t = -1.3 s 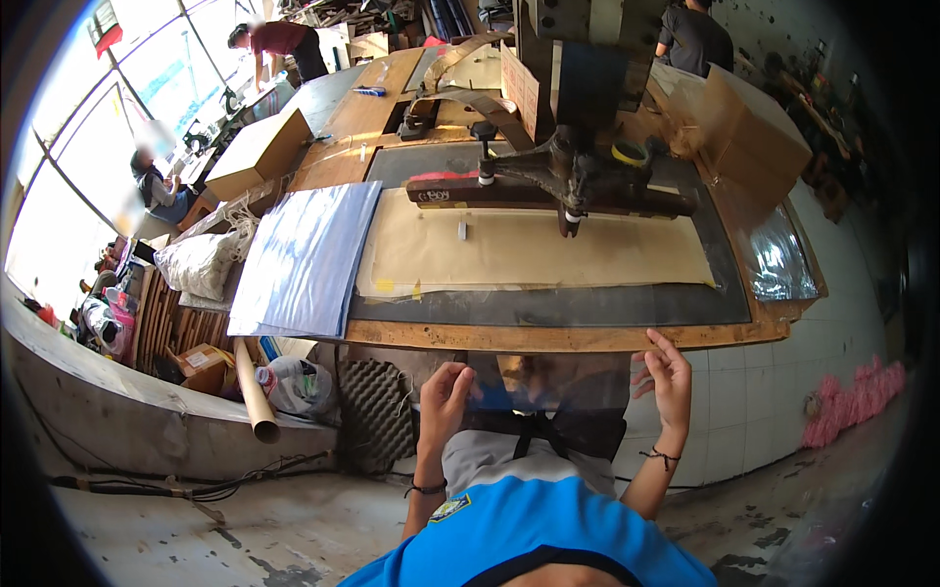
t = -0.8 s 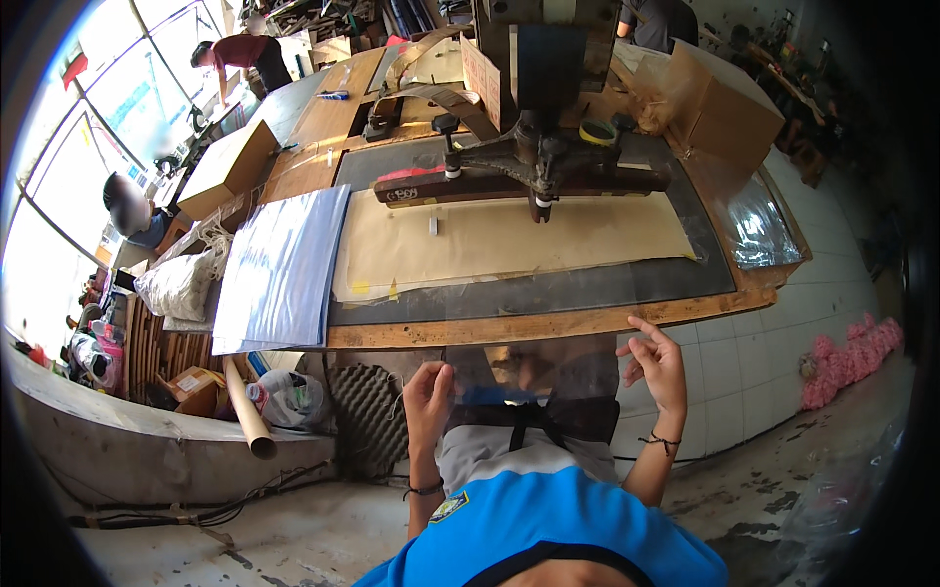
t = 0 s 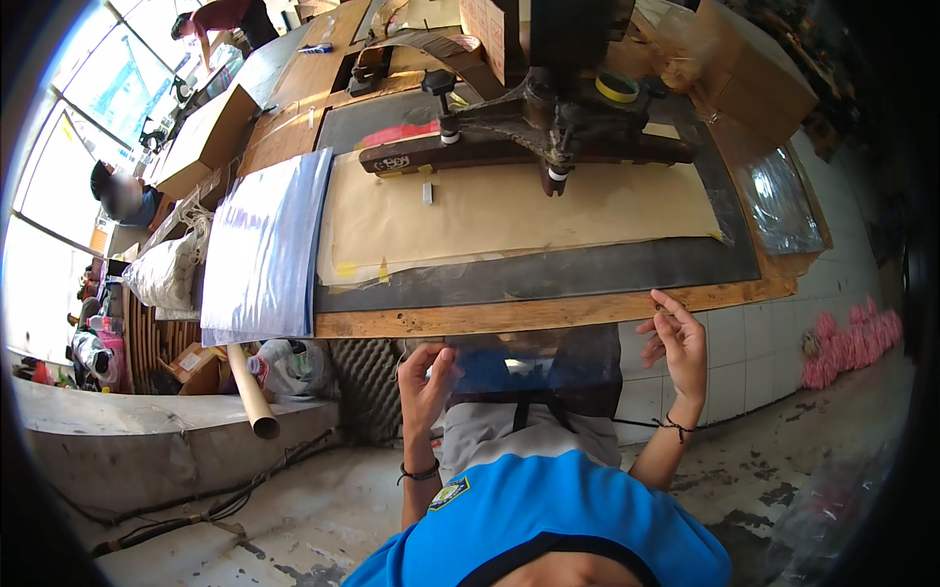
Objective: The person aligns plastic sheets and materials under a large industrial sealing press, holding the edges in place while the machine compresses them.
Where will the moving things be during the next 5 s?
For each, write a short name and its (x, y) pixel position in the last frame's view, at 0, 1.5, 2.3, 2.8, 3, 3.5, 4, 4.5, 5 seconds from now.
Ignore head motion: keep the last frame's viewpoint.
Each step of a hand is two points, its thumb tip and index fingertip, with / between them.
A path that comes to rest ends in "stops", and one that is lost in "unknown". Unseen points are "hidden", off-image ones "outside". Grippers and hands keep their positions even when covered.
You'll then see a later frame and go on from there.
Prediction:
clear plastic sheet: (538, 323) (534, 322) (533, 317) (535, 319) (535, 317) (536, 318) (536, 318) (530, 311) (535, 302)
left hand: (448, 348)/(453, 353) (435, 343)/(444, 355) (435, 340)/(445, 351) (437, 338)/(446, 350) (436, 339)/(445, 351) (439, 343)/(447, 350) (443, 348)/(444, 348) (470, 277)/(457, 238) (473, 273)/(452, 229)
right hand: (654, 313)/(650, 291) (647, 314)/(645, 290) (641, 315)/(648, 280) (647, 312)/(654, 279) (647, 311)/(653, 278) (650, 317)/(661, 281) (653, 308)/(653, 281) (606, 245)/(606, 213) (604, 234)/(601, 207)

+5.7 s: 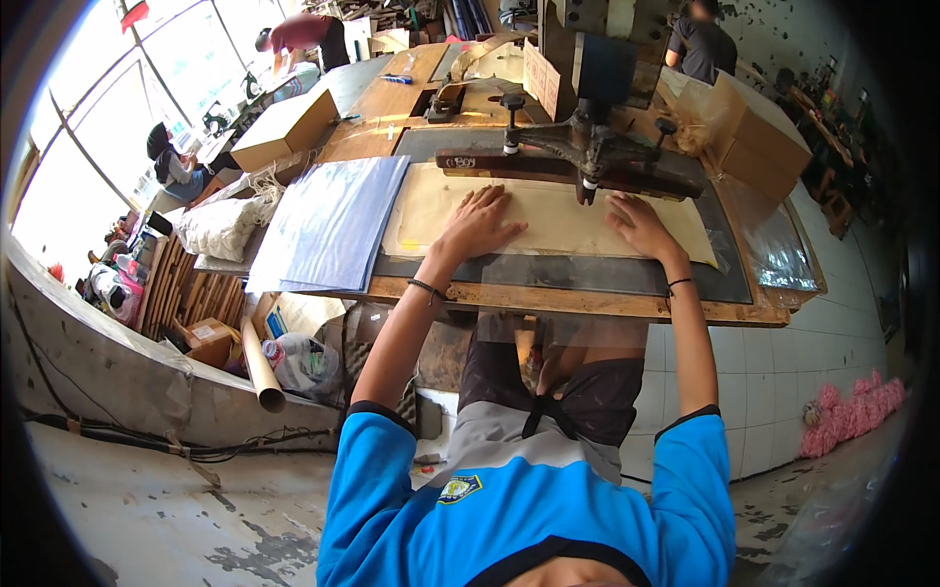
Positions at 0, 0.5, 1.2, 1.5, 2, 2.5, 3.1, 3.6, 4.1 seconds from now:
left hand: (521, 224)/(506, 192) (519, 216)/(502, 181) (519, 210)/(505, 180) (514, 207)/(502, 180) (511, 206)/(501, 180) (505, 203)/(500, 180) (496, 206)/(491, 185) (488, 220)/(486, 198) (484, 245)/(485, 227)
right hand: (608, 218)/(610, 199) (607, 213)/(612, 195) (614, 215)/(621, 196) (614, 215)/(621, 195) (615, 214)/(623, 196) (613, 212)/(624, 194) (616, 216)/(622, 199) (630, 220)/(630, 210) (659, 247)/(656, 241)

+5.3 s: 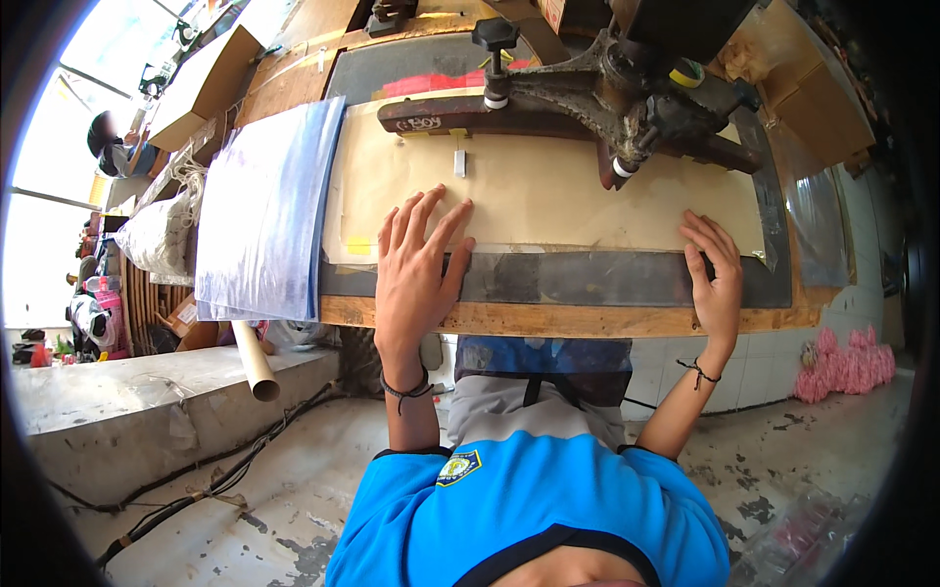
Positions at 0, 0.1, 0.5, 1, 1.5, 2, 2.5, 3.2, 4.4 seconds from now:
right hand: (685, 245)/(683, 228) (684, 244)/(684, 228) (684, 244)/(681, 229) (677, 247)/(678, 229) (677, 244)/(677, 225) (683, 248)/(680, 231) (697, 246)/(691, 238) (693, 253)/(690, 248) (690, 253)/(687, 245)

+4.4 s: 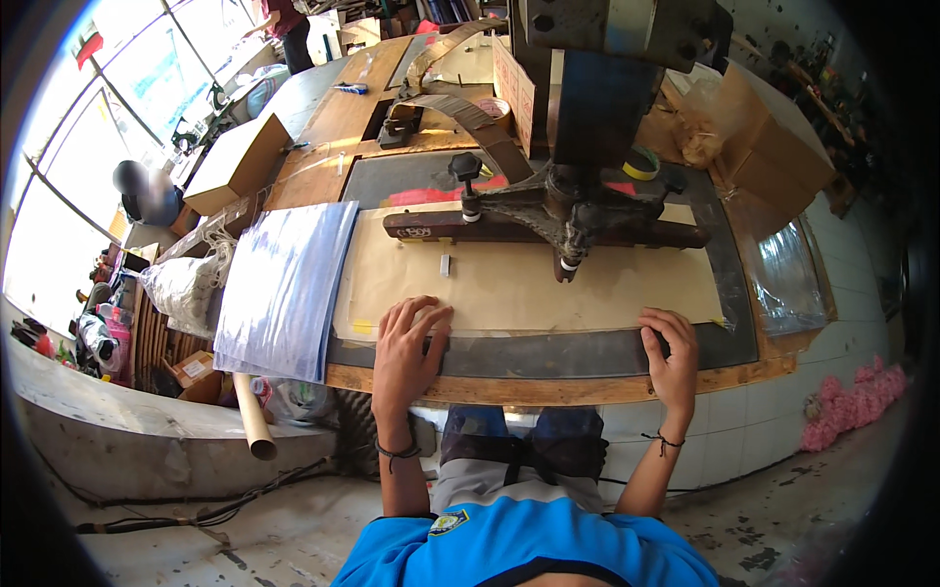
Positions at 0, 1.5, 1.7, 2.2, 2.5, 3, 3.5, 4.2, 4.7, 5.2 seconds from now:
right hand: (644, 328)/(644, 322) (645, 323)/(644, 317) (643, 322)/(644, 313) (628, 328)/(633, 312) (564, 344)/(575, 302) (590, 378)/(592, 338) (604, 327)/(613, 293) (607, 326)/(618, 289) (612, 326)/(618, 300) (615, 320)/(621, 292)

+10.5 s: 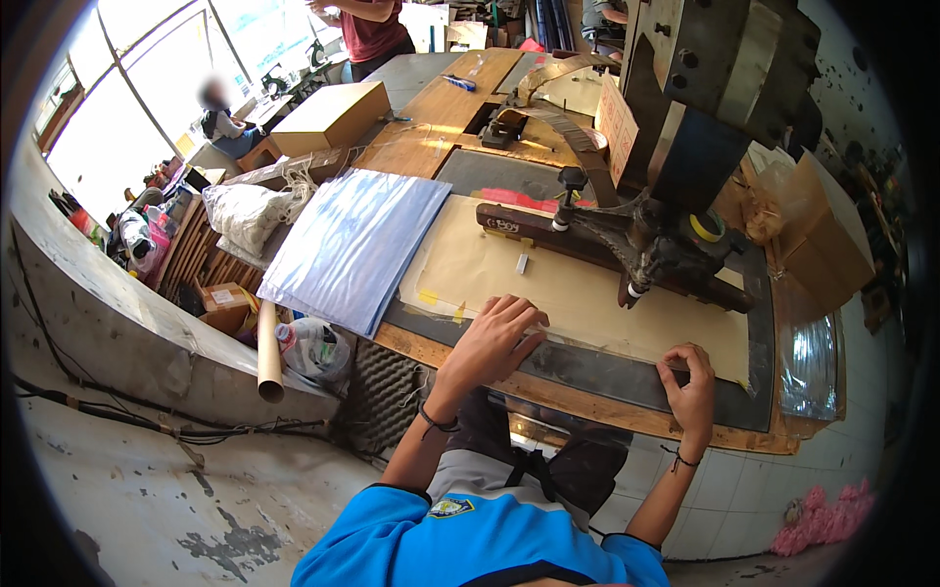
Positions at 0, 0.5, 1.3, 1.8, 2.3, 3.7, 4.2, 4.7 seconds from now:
clear plastic sheet: (571, 374) (571, 375) (575, 378) (526, 359) (330, 198) (345, 227) (342, 229) (348, 224)
left hand: (542, 340)/(542, 323) (540, 334)/(537, 327) (539, 337)/(526, 332) (454, 316)/(445, 318) (254, 196)/(263, 196) (378, 204)/(365, 193) (385, 200)/(367, 192) (401, 192)/(377, 191)
right hand: (661, 364)/(671, 359) (661, 363)/(669, 358) (662, 362)/(668, 359) (656, 370)/(664, 363) (651, 367)/(655, 363) (653, 371)/(659, 367) (621, 387)/(623, 376) (530, 391)/(549, 383)

